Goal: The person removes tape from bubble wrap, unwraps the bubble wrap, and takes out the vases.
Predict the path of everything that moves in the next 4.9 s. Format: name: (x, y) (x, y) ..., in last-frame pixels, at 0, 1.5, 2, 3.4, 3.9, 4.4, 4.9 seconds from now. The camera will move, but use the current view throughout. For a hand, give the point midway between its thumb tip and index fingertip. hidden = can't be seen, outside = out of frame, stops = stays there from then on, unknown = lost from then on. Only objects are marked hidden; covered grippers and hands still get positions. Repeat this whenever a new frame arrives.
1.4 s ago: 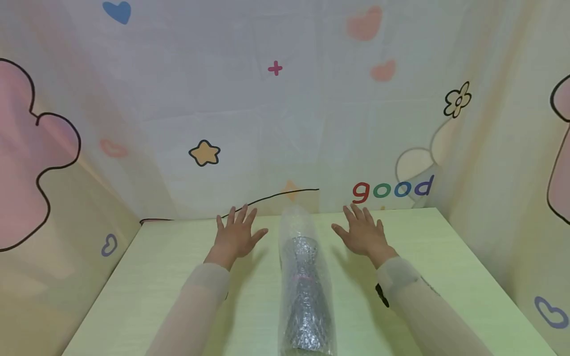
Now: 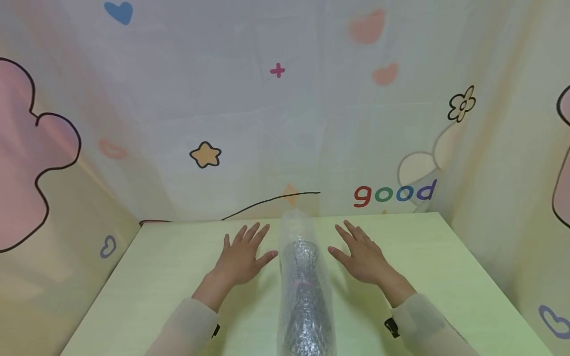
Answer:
left hand: (277, 235) (291, 259) (301, 271) stops
right hand: (333, 232) (318, 258) (311, 266) (305, 274) unknown

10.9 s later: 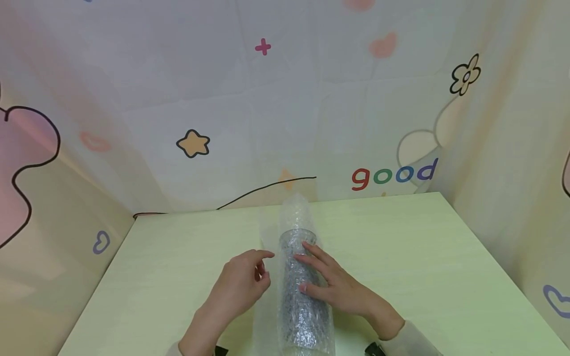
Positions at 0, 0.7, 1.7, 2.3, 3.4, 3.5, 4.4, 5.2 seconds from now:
left hand: (275, 259) (269, 260) (263, 268) (259, 271) (256, 276) (256, 277) (255, 280) (265, 283)

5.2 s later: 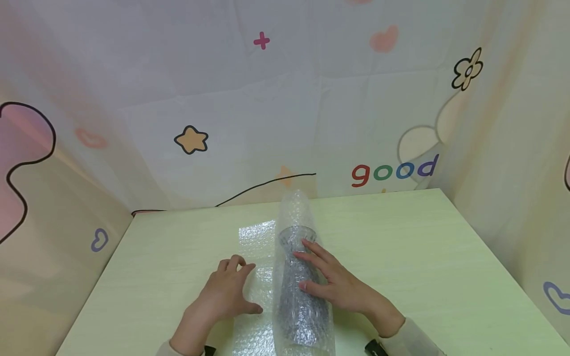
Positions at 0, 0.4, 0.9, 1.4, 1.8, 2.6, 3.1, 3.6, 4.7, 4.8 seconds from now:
left hand: (264, 281) (266, 283) (269, 286) (271, 285) (271, 287) (275, 288) (276, 278) (278, 280) (284, 280) (284, 279)

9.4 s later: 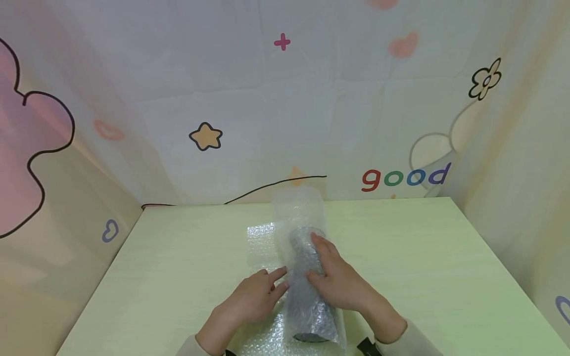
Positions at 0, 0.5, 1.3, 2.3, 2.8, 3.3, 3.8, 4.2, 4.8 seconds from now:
clear bubble wrap sheet: (301, 276) (302, 275) (304, 275) (310, 275) (313, 275) (315, 275) (317, 276) (319, 277) (320, 280)
right hand: (312, 245) (316, 244) (321, 243) (334, 244) (340, 244) (345, 243) (350, 240) (353, 241) (360, 238)

